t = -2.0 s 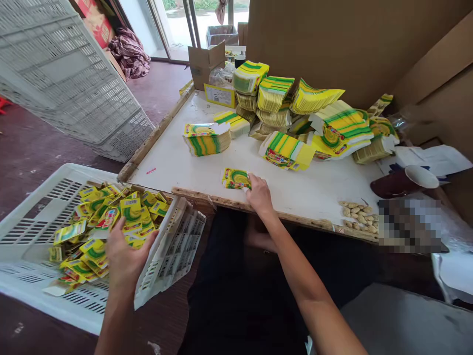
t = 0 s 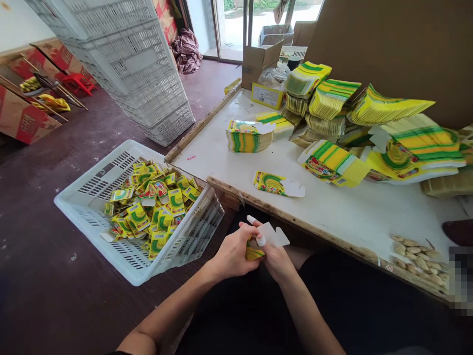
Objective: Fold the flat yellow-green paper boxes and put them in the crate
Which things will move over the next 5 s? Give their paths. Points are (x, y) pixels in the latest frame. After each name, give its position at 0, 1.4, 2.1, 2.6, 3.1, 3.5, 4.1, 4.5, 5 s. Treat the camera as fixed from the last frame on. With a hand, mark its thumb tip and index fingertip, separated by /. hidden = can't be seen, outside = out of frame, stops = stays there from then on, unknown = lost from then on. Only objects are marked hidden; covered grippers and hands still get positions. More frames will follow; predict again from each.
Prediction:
yellow-green paper box: (256, 246) (171, 195) stops
yellow-green paper box: (275, 183) (274, 184) (277, 183) (238, 227) (233, 237) (255, 230) (250, 249) (265, 258) (274, 265)
left hand: (256, 259)/(260, 236) (185, 208)/(154, 187) (239, 243)/(244, 226) (239, 245)/(239, 213) (222, 228)/(226, 224) (244, 228)/(242, 218) (244, 239)/(241, 228) (263, 276)/(260, 232) (263, 267)/(268, 240)
right hand: (256, 233)/(245, 216) (274, 195)/(275, 178) (281, 195)/(282, 180) (246, 237)/(252, 214) (224, 266)/(229, 243) (251, 243)/(249, 238) (249, 259)/(248, 251) (268, 265)/(256, 263) (264, 250)/(259, 232)

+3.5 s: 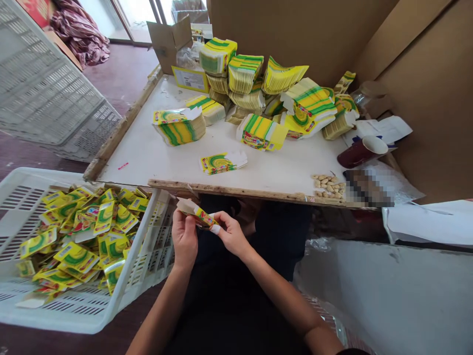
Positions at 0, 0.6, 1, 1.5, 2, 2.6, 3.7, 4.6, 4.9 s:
yellow-green paper box: (198, 214) (198, 231) (217, 233) (227, 235) (221, 227) (226, 220) (213, 211) (124, 237) (87, 247)
left hand: (187, 216)/(191, 208) (193, 226)/(192, 217) (225, 250)/(212, 213) (227, 242)/(223, 217) (221, 232)/(212, 211) (224, 230)/(223, 213) (210, 206)/(221, 208) (109, 220)/(66, 226) (186, 214)/(184, 206)
right hand: (206, 227)/(205, 223) (207, 241)/(207, 235) (230, 238)/(218, 241) (220, 228)/(215, 214) (225, 229)/(214, 214) (230, 227)/(224, 220) (222, 214)/(219, 197) (228, 167)/(222, 157) (229, 170)/(223, 160)

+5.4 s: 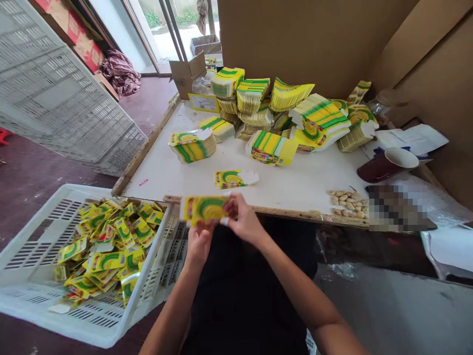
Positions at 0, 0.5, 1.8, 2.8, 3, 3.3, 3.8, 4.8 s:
yellow-green paper box: (205, 209) (212, 219) (221, 235) (209, 231) (205, 219) (166, 216) (210, 223) (211, 222)
left hand: (205, 230)/(209, 207) (206, 227)/(208, 215) (228, 241)/(222, 220) (218, 234)/(213, 216) (209, 228)/(198, 210) (176, 223)/(158, 210) (215, 234)/(203, 206) (213, 232)/(202, 207)
right hand: (219, 219)/(222, 200) (223, 232)/(220, 225) (227, 235)/(215, 222) (211, 215)/(209, 220) (224, 194)/(222, 183) (228, 183)/(227, 173) (215, 229)/(212, 228) (216, 233)/(205, 223)

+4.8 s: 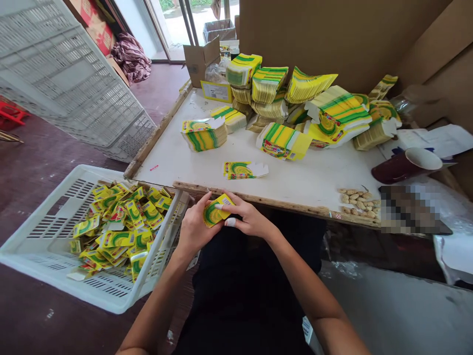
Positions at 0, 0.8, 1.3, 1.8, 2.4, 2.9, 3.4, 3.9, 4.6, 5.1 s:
yellow-green paper box: (217, 210) (134, 216) stops
yellow-green paper box: (242, 170) (239, 169) (198, 221) (216, 225) (224, 241) (230, 247) (226, 247) (224, 251) hidden hidden
yellow-green paper box: hidden hidden (241, 172) (241, 172) (241, 172) (241, 172) (241, 172) (241, 172) (237, 171) (192, 217)
left hand: (221, 219)/(212, 194) (194, 217)/(185, 206) (175, 221)/(197, 206) (210, 224)/(208, 215) (231, 249)/(226, 224) (236, 256)/(230, 229) (230, 255)/(223, 227) (224, 254)/(223, 220) (186, 240)/(181, 225) (187, 237)/(201, 204)
right hand: (224, 220)/(214, 209) (249, 174)/(243, 167) (205, 239)/(213, 220) (228, 228)/(227, 227) (236, 236)/(244, 210) (230, 234)/(222, 217) (232, 250)/(219, 248) (228, 257)/(223, 224) (245, 176)/(241, 168) (213, 221)/(216, 203)

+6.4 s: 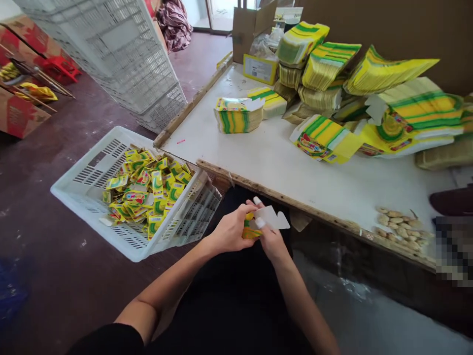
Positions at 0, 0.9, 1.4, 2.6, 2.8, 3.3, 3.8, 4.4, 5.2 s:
yellow-green paper box: (256, 223) (255, 217) (249, 211) (240, 204) (198, 185) hidden hidden hidden hidden
stack of flat yellow-green boxes: (239, 114) (239, 114) (239, 114) (239, 114) (239, 114) (239, 114) (239, 115) (263, 164) (270, 162)
left hand: (251, 236)/(254, 209) (245, 228)/(249, 208) (243, 221)/(242, 194) (242, 217)/(235, 193) (200, 194)/(190, 183) (187, 124)/(184, 131) (224, 98)/(224, 110) (248, 152)/(243, 153) (221, 191)/(217, 191)

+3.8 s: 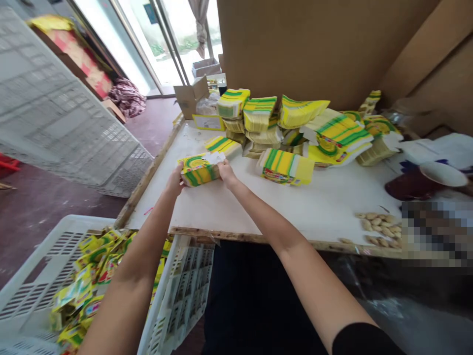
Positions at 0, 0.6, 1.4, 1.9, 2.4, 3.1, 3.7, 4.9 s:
stack of flat yellow-green boxes: (201, 169) (239, 215) (243, 216) stops
peanut: hidden hidden hidden (380, 229) (255, 285) (258, 286) (257, 280) (253, 275)
left hand: (183, 158)/(187, 167) (220, 205)/(216, 204) (204, 262)/(201, 260) (243, 272)/(239, 266) (256, 279)/(248, 278) (267, 288)/(265, 275) (252, 271)/(260, 272) (252, 268)/(254, 264)
right hand: (213, 158)/(213, 158) (258, 214)/(255, 205) (404, 226)/(380, 213) (370, 228)/(363, 219) (252, 294)/(253, 279) (256, 288)/(255, 280) (252, 281)/(257, 282) (257, 280)/(253, 282)

